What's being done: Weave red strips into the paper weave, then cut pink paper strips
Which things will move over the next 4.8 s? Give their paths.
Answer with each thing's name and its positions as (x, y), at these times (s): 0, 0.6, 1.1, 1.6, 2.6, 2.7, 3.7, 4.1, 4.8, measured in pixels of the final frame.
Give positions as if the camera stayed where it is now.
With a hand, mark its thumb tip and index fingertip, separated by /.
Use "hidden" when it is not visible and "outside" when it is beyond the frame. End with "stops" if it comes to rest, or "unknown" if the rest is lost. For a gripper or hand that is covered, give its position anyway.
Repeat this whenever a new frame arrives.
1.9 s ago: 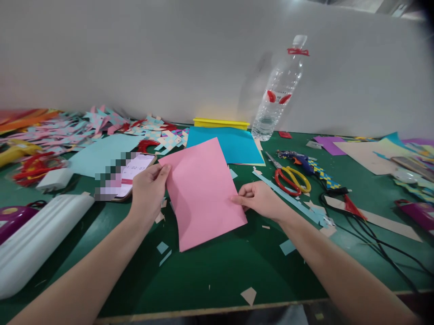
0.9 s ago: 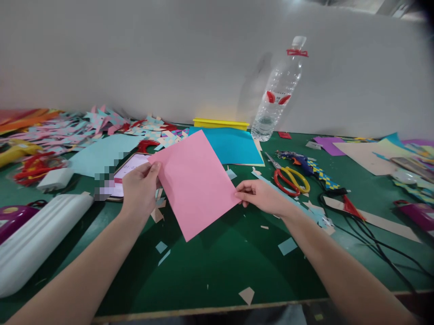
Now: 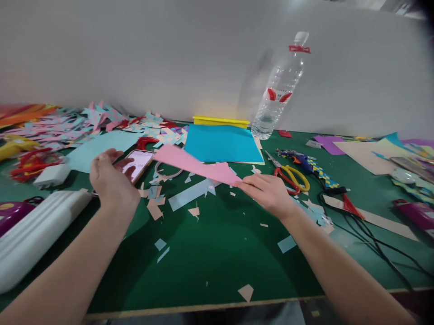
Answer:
pink paper sheet: (197, 165) (197, 187) (192, 187) (186, 190) stops
red and yellow scissors: (285, 173) (285, 173) (283, 173) (287, 165) (268, 203) (271, 203) (253, 204) (259, 207) (257, 211)
left hand: (112, 158)/(115, 153) (190, 185)/(201, 184) (201, 202)/(218, 193) (200, 199)/(212, 195) (210, 199)/(215, 186) (210, 201)/(216, 186) (210, 203)/(226, 195) (211, 202)/(225, 192) (199, 201)/(224, 191)
right hand: (245, 189)/(233, 186) (249, 189)/(236, 191) (282, 174)/(291, 171) (288, 172)/(298, 165) (275, 217)/(262, 191) (276, 216)/(263, 191) (259, 216)/(248, 194) (268, 218)/(254, 195) (264, 223)/(250, 199)

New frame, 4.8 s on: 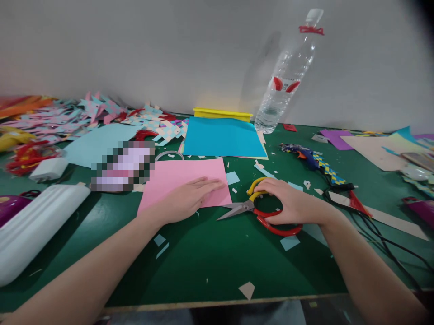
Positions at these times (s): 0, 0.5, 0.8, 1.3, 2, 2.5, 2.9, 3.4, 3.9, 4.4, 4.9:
pink paper sheet: (186, 185) (187, 184) (186, 185) (186, 185) (187, 185) (195, 183) (206, 184) stops
red and yellow scissors: (259, 208) (252, 210) (241, 210) (236, 211) (250, 212) (268, 179) (281, 180) (297, 197) (285, 198) (261, 208) (250, 207)
left hand: (199, 197)/(225, 186) (200, 196)/(224, 183) (194, 198)/(224, 185) (197, 197)/(224, 185) (201, 188)/(217, 180) (202, 192)/(211, 186) (211, 198)/(221, 179) (212, 197)/(219, 178) (212, 198)/(220, 178) (211, 194)/(219, 178) (203, 191)/(221, 184)
right hand: (266, 220)/(253, 195) (259, 224)/(246, 198) (247, 225)/(238, 196) (243, 228)/(233, 202) (259, 226)/(245, 200) (270, 192)/(270, 170) (281, 193)/(280, 169) (300, 207)/(290, 185) (291, 209)/(278, 189) (270, 220)/(256, 198) (256, 222)/(246, 198)

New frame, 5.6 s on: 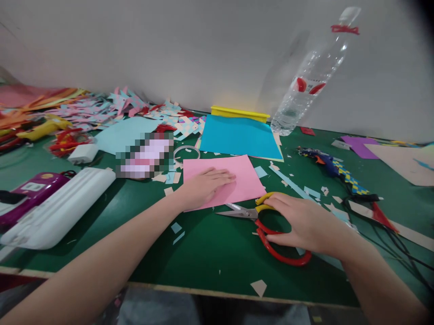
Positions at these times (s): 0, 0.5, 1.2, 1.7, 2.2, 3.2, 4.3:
red and yellow scissors: (263, 218) (259, 214) (252, 216) (243, 217) (241, 222) (250, 218) (250, 218)
left hand: (213, 186)/(236, 181) (215, 185)/(235, 181) (211, 185)/(235, 181) (212, 182)/(233, 177) (211, 181)/(231, 176) stops
right hand: (271, 235)/(262, 209) (267, 230)/(256, 202) (261, 232)/(249, 202) (250, 232)/(242, 205) (251, 237)/(240, 210) (258, 231)/(248, 204) (258, 231)/(249, 204)

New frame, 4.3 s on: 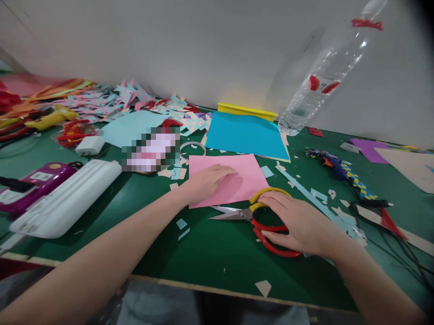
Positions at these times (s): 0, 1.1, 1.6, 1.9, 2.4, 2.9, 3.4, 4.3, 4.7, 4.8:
pink paper sheet: (227, 179) (226, 179) (227, 180) (228, 180) (230, 177) (229, 169) (232, 164) (239, 159) (248, 151) (251, 157)
red and yellow scissors: (258, 218) (236, 214) (244, 228) (286, 167) (290, 167) (308, 170) stops
left hand: (217, 178)/(236, 174) (218, 179)/(237, 180) (217, 177)/(237, 177) (219, 169)/(231, 168) (231, 207)/(239, 176) (227, 191)/(229, 187) (224, 179)/(224, 180) (226, 173)/(235, 159) (203, 143)/(213, 143) (202, 142)/(228, 154)
right hand: (264, 232)/(256, 203) (243, 227)/(238, 203) (256, 238)/(243, 216) (285, 179)/(291, 160) (289, 174)/(296, 164) (263, 187)/(251, 180) (259, 182)/(256, 170) (281, 169)/(274, 166) (284, 161)/(276, 162) (278, 163)/(272, 164)

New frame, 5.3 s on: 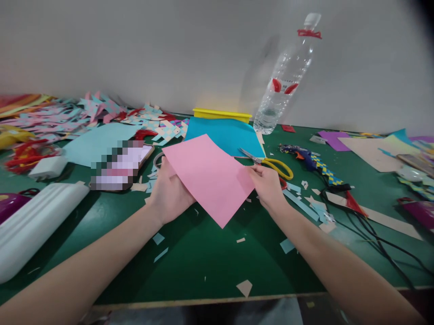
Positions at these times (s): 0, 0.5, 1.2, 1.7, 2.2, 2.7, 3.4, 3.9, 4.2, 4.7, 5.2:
pink paper sheet: (210, 178) (216, 166) (205, 184) (226, 197) (231, 187) (234, 185) (235, 169) (233, 169) (233, 168) (233, 165) (214, 139)
left hand: (168, 155)/(203, 156) (203, 169)/(207, 165) (208, 173)/(210, 172) (227, 200)/(221, 207) (224, 200)/(220, 207) (224, 196)/(212, 211) (221, 190)/(212, 202) (223, 196)/(216, 204) (222, 195)/(214, 205) (222, 194)/(211, 204) (216, 181)/(214, 187)
right hand: (246, 168)/(242, 170) (240, 166)/(233, 154) (225, 213)/(215, 177) (232, 179)/(234, 172) (235, 176)/(232, 173) (239, 173)/(237, 170) (233, 177)/(230, 174) (234, 176)/(232, 171) (234, 176)/(231, 170) (232, 178)/(232, 171) (225, 186)/(231, 190)

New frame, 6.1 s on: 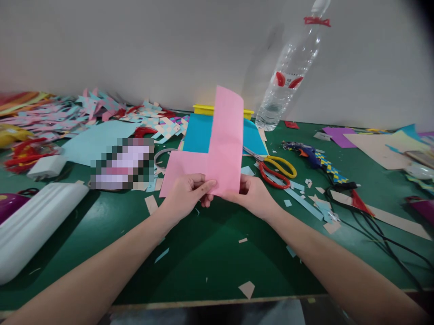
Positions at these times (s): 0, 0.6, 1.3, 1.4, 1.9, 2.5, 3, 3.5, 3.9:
pink paper sheet: (226, 144) (236, 161) (237, 171) (235, 174) (222, 205) (222, 213) (219, 200) (201, 181) (185, 194)
left hand: (218, 183)/(211, 194) (223, 197)/(210, 206) (219, 203)/(208, 208) (218, 203)/(212, 207) (220, 211)/(204, 215) (221, 218)/(203, 219) (217, 201)/(199, 205) (203, 177)/(207, 166) (216, 196)/(227, 189)
right hand: (224, 195)/(225, 189) (230, 188)/(230, 189) (243, 166)/(247, 181) (240, 169)/(241, 180) (228, 192)/(226, 189) (240, 174)/(238, 173) (250, 163)/(248, 170) (236, 175)/(236, 179) (272, 160)/(273, 159)

